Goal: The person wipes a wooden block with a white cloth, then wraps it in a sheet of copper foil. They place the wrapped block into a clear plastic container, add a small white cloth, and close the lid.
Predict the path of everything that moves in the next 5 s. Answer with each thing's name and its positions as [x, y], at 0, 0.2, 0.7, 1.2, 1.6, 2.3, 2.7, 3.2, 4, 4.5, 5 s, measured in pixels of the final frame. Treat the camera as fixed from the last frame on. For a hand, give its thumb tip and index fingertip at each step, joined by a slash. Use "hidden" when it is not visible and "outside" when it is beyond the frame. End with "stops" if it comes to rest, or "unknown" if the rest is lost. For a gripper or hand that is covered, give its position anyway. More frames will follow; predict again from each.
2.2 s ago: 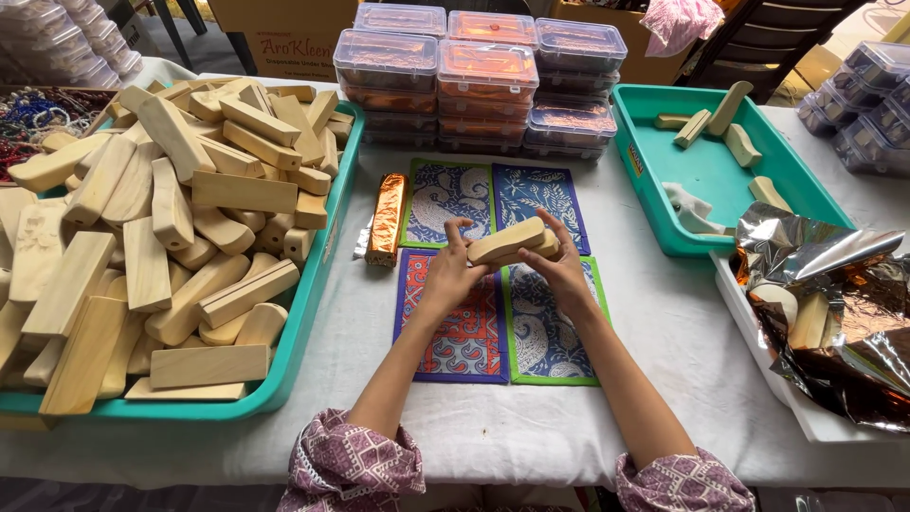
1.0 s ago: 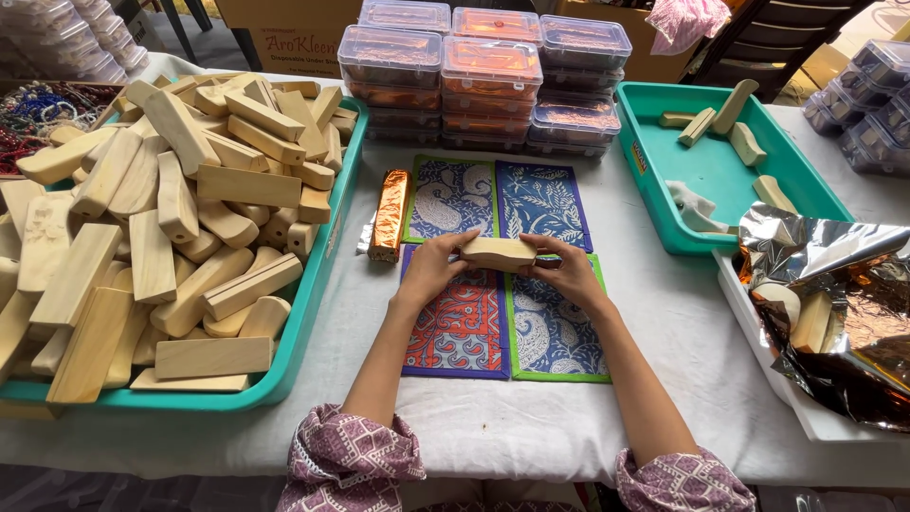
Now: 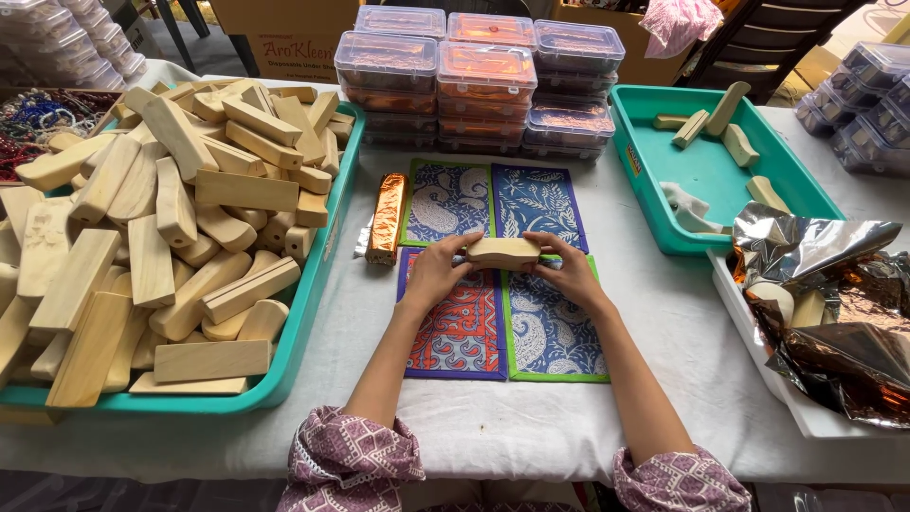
copper and silver foil sheet: [810, 242] [810, 242] [810, 242] [810, 242] [795, 245] [797, 245] [797, 241] [813, 231] [633, 141] [531, 245] [523, 219]
left hand: [474, 268]/[482, 232] [475, 270]/[476, 229] [492, 275]/[468, 215] [494, 271]/[470, 215] [493, 270]/[470, 216] [494, 271]/[471, 216] [495, 270]/[472, 217] [495, 271]/[473, 216] [507, 251]/[476, 201] [487, 237]/[488, 207] [484, 238]/[459, 201]
right hand: [525, 272]/[522, 236] [522, 275]/[521, 234] [543, 235]/[570, 196] [795, 210]/[838, 175] [828, 232]/[841, 244] [859, 244]/[866, 230] [868, 226]/[877, 222] [897, 195]/[907, 200] [631, 163]/[645, 153] [593, 186]/[576, 171] [603, 201]/[593, 194]

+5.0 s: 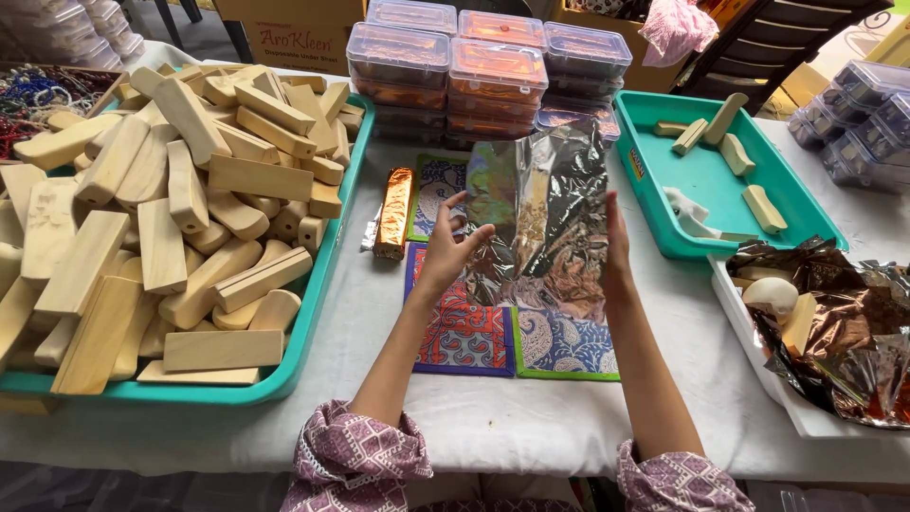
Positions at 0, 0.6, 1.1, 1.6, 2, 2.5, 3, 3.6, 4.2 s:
stacked pair of wooden blocks: hidden hidden [531, 253] [582, 221] [520, 252] [510, 265] stops
copper and silver foil sheet: [537, 216] [484, 221] [480, 224] [487, 241] [497, 234] [489, 228] stops
left hand: [497, 234]/[471, 197] [450, 225]/[417, 193] [486, 244]/[476, 223] [504, 284]/[486, 242] [507, 283]/[481, 210] [487, 283]/[490, 251] [479, 286]/[482, 237] [500, 310]/[493, 280] [497, 285]/[489, 278]
right hand: [611, 203]/[601, 196] [538, 258]/[537, 234] [532, 273]/[537, 238] [581, 249]/[597, 222] [541, 267]/[542, 240] [526, 284]/[524, 252] [522, 288]/[521, 250] [526, 282]/[523, 250] [522, 299]/[527, 237]

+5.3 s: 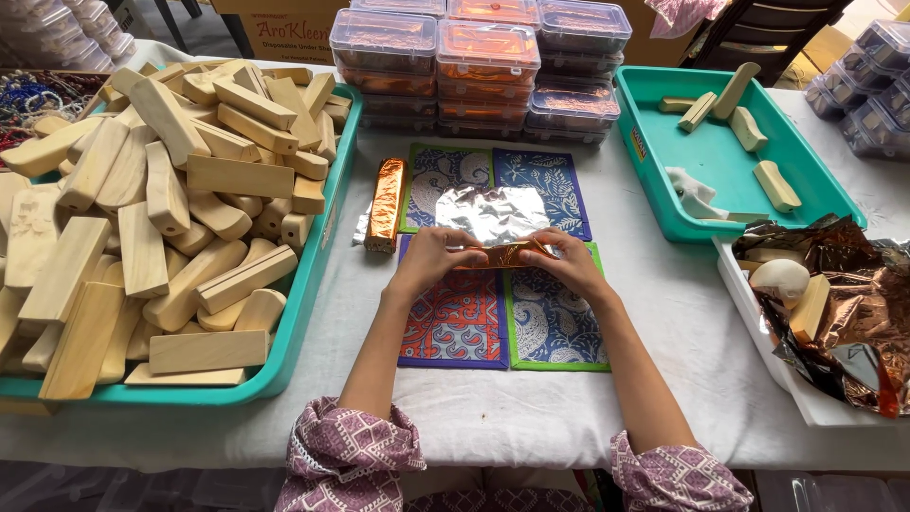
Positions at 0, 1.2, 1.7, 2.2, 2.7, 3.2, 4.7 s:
left hand: [482, 263]/[480, 249] [510, 264]/[493, 252] [505, 269]/[491, 257] [503, 264]/[491, 254] [487, 272]/[496, 233] [487, 275]/[491, 236] [471, 228]/[455, 226]
right hand: [522, 259]/[521, 242] [525, 242]/[527, 250] [536, 231]/[542, 228] [516, 277]/[520, 247] [520, 273]/[520, 235] [518, 276]/[523, 241] [516, 279]/[519, 242]

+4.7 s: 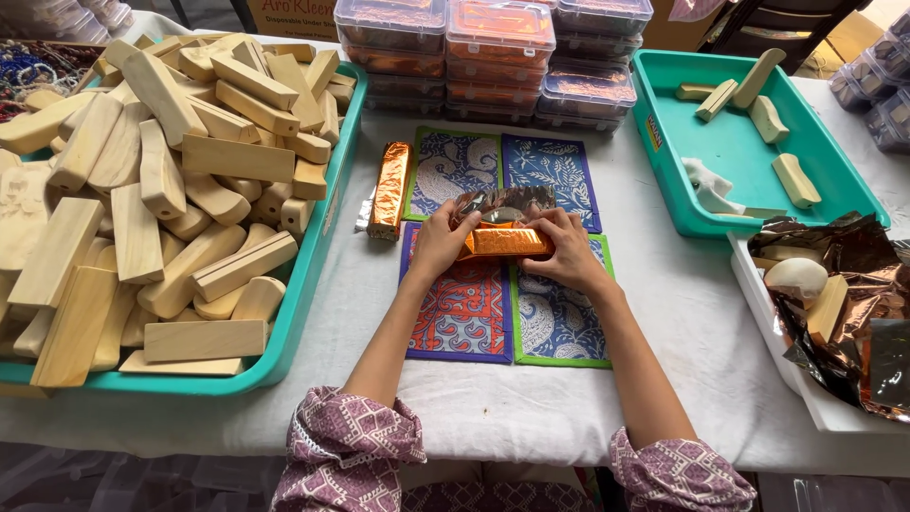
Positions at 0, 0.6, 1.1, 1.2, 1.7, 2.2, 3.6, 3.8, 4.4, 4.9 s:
copper and silver foil sheet: [506, 228] [501, 229] [504, 241] [504, 240] [513, 242] [513, 241] [517, 241] [518, 238] [506, 239] [489, 240]
left hand: [479, 217]/[462, 214] [484, 231]/[463, 211] [480, 235]/[480, 204] [479, 237]/[483, 205] [504, 264]/[504, 226] [496, 254]/[497, 232] [492, 249]/[487, 225] [494, 249]/[489, 226] [492, 249]/[488, 226] [453, 206]/[447, 187]
right hand: [523, 270]/[528, 231] [535, 238]/[573, 182] [538, 241]/[538, 206] [540, 241]/[533, 215] [536, 240]/[526, 223] [529, 250]/[525, 234] [558, 209]/[569, 214] [556, 214]/[567, 200] [521, 254]/[521, 228] [521, 251]/[520, 229]

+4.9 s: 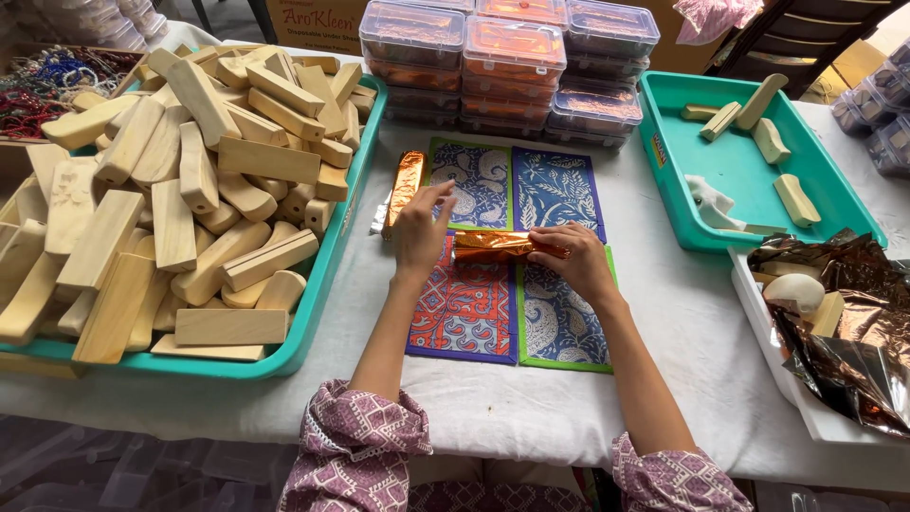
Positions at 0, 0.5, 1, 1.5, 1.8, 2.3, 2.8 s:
copper and silver foil sheet: [500, 245] [517, 243] [506, 222] [459, 188] [448, 184] [445, 181] [439, 175]
left hand: [468, 210]/[462, 192] [508, 252]/[508, 239] [490, 232]/[488, 215] [447, 206]/[429, 186] [458, 220]/[418, 176] [453, 217]/[420, 184] [446, 191]/[408, 173]
right hand: [532, 257]/[532, 235] [533, 256]/[532, 236] [520, 218]/[512, 203] [457, 174]/[444, 165] [443, 172]/[431, 153] [450, 170]/[484, 146] [448, 183]/[479, 153]

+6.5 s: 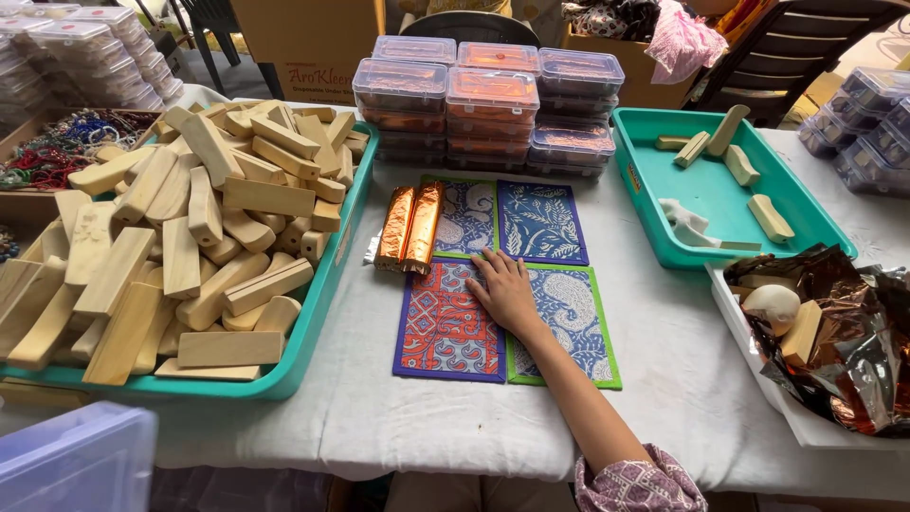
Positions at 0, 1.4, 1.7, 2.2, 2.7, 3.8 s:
right hand: [468, 282]/[476, 256] [553, 279]/[552, 223] [538, 283]/[532, 245] [545, 267]/[538, 238] [571, 233]/[578, 239] [684, 210]/[695, 197]

